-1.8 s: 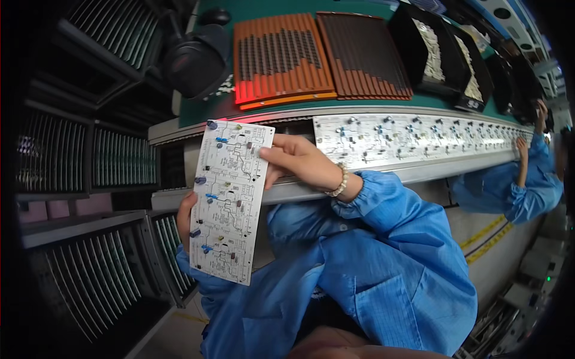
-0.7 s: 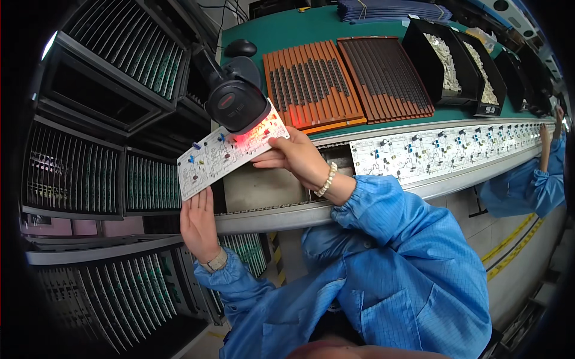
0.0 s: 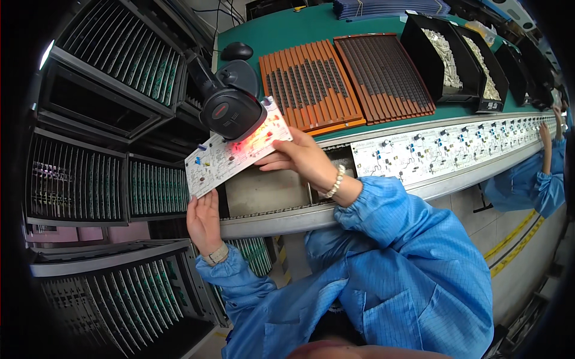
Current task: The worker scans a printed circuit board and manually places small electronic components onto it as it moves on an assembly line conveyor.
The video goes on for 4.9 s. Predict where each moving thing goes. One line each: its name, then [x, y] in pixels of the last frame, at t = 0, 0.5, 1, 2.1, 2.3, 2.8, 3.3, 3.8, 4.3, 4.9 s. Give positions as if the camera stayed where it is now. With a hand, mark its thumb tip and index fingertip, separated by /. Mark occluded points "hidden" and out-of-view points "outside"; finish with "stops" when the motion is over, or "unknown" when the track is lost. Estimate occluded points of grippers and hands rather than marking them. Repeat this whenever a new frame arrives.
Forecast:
white printed circuit board: [235, 148] [260, 132] [288, 127] [284, 185] [286, 184] [300, 178] [308, 175] stops
left hand: [190, 198]/[194, 183] [207, 178]/[210, 161] [232, 173]/[233, 154] [232, 198]/[225, 194] [236, 198]/[227, 195] [246, 192]/[237, 189] [291, 130]/[295, 107] [294, 124]/[296, 116] [299, 125]/[300, 119] [335, 177]/[336, 170]
right hand: [273, 140]/[263, 134] [307, 120]/[297, 119] [338, 122]/[332, 108] [336, 199]/[345, 180] [336, 197]/[343, 177] [398, 162]/[405, 143] [414, 117]/[409, 99] [396, 112]/[388, 100] [393, 113]/[394, 110] [409, 182]/[406, 172]

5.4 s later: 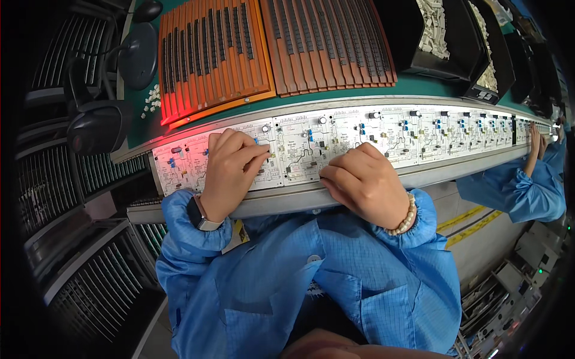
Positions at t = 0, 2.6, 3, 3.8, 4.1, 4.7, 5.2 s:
small black chip: hidden hidden hidden hidden [193, 92] [207, 138] [221, 175]
small black component: [322, 178] hidden [312, 178] [248, 180] [245, 177] stops
left hand: [264, 158]/[263, 151] [262, 159]/[267, 150] [270, 172]/[275, 156] [187, 98]/[187, 83] [187, 99]/[188, 90] [185, 105]/[184, 96] [216, 176]/[214, 166]

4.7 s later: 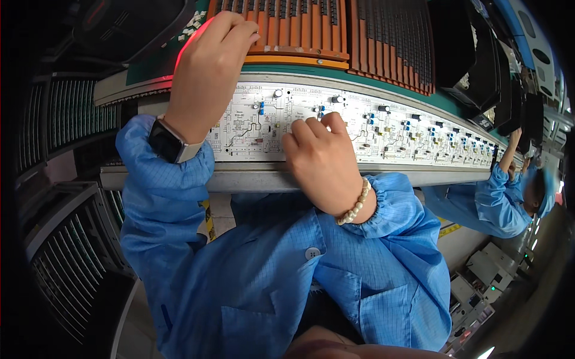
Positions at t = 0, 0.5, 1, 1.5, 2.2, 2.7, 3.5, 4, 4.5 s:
small black chip: [252, 90] [255, 139] [256, 133] [271, 121] [273, 121] [274, 121] hidden hidden hidden
small black component: hidden hidden hidden hidden hidden [393, 84] [240, 144] [244, 144] [245, 144]
left hand: [249, 41]/[252, 30] [250, 138]/[251, 126] [247, 137]/[252, 125] [264, 127]/[266, 120] [265, 137]/[270, 122] [209, 41]/[216, 22] [223, 43]/[222, 35] [230, 51]/[232, 37] unknown
right hand: [294, 150]/[296, 148] [351, 124]/[345, 100] [401, 80]/[404, 61] [396, 82]/[401, 65] [398, 82]/[401, 65] [395, 91]/[401, 86] [247, 149]/[248, 143] [252, 149]/[252, 142] [255, 148]/[253, 141]

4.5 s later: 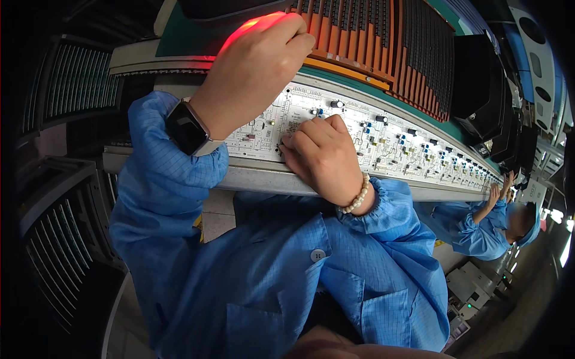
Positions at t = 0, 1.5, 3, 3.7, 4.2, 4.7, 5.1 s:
right hand: [289, 151]/[291, 144] [296, 147]/[295, 136] [292, 152]/[294, 145] [300, 169]/[290, 149] [369, 157]/[364, 136] [354, 172]/[347, 155] [354, 172]/[348, 155]

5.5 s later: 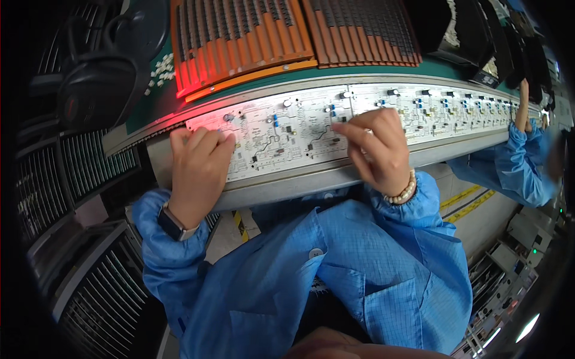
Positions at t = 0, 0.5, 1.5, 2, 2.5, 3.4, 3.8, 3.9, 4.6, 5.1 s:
small black component: hidden hidden [266, 148] [222, 171] [228, 165] hidden hidden hidden [228, 163] [228, 163]
left hand: [228, 153]/[230, 141] [226, 163]/[229, 139] [152, 94]/[144, 80] [155, 88]/[145, 77] [158, 84]/[149, 73] [138, 86]/[130, 79] [141, 83]/[134, 75] [143, 83]/[135, 75] stops
right hand: [358, 141]/[338, 125] [385, 62]/[385, 38] [275, 148]/[263, 140] [224, 170]/[221, 165] [232, 167]/[226, 163] [233, 190]/[222, 166] [242, 189]/[223, 163] [243, 187]/[223, 162] [251, 182]/[226, 156] [263, 179]/[239, 153]

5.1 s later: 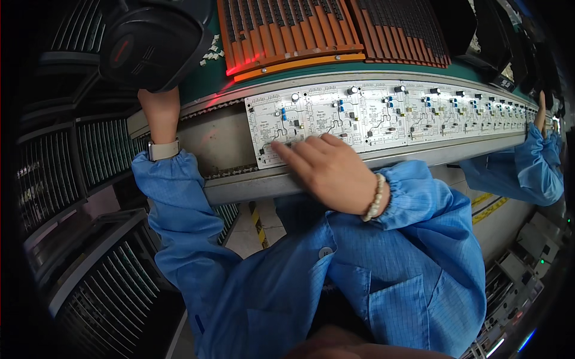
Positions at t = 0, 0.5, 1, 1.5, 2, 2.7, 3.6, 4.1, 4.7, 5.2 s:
small white connector: hidden hidden hidden [332, 120] [352, 113] hidden hidden hidden hidden hidden
handful of white connectors: hidden hidden hidden hidden [499, 60] [459, 126] [418, 137] [402, 139] [395, 131] [381, 138]
left hand: [171, 73]/[166, 63] [147, 76]/[146, 69] [150, 120]/[151, 109] [328, 127]/[329, 116] [352, 119]/[355, 110] [359, 118]/[362, 111] [167, 76]/[165, 74] [158, 79]/[155, 71] stops
right hand: [297, 169]/[274, 141] [498, 67]/[500, 52] [461, 32]/[459, 25] [463, 35]/[464, 36] [500, 64]/[503, 63] [461, 130]/[461, 121] [417, 145]/[410, 133] [394, 146]/[395, 134] [395, 139]/[392, 130] [386, 145]/[388, 138]

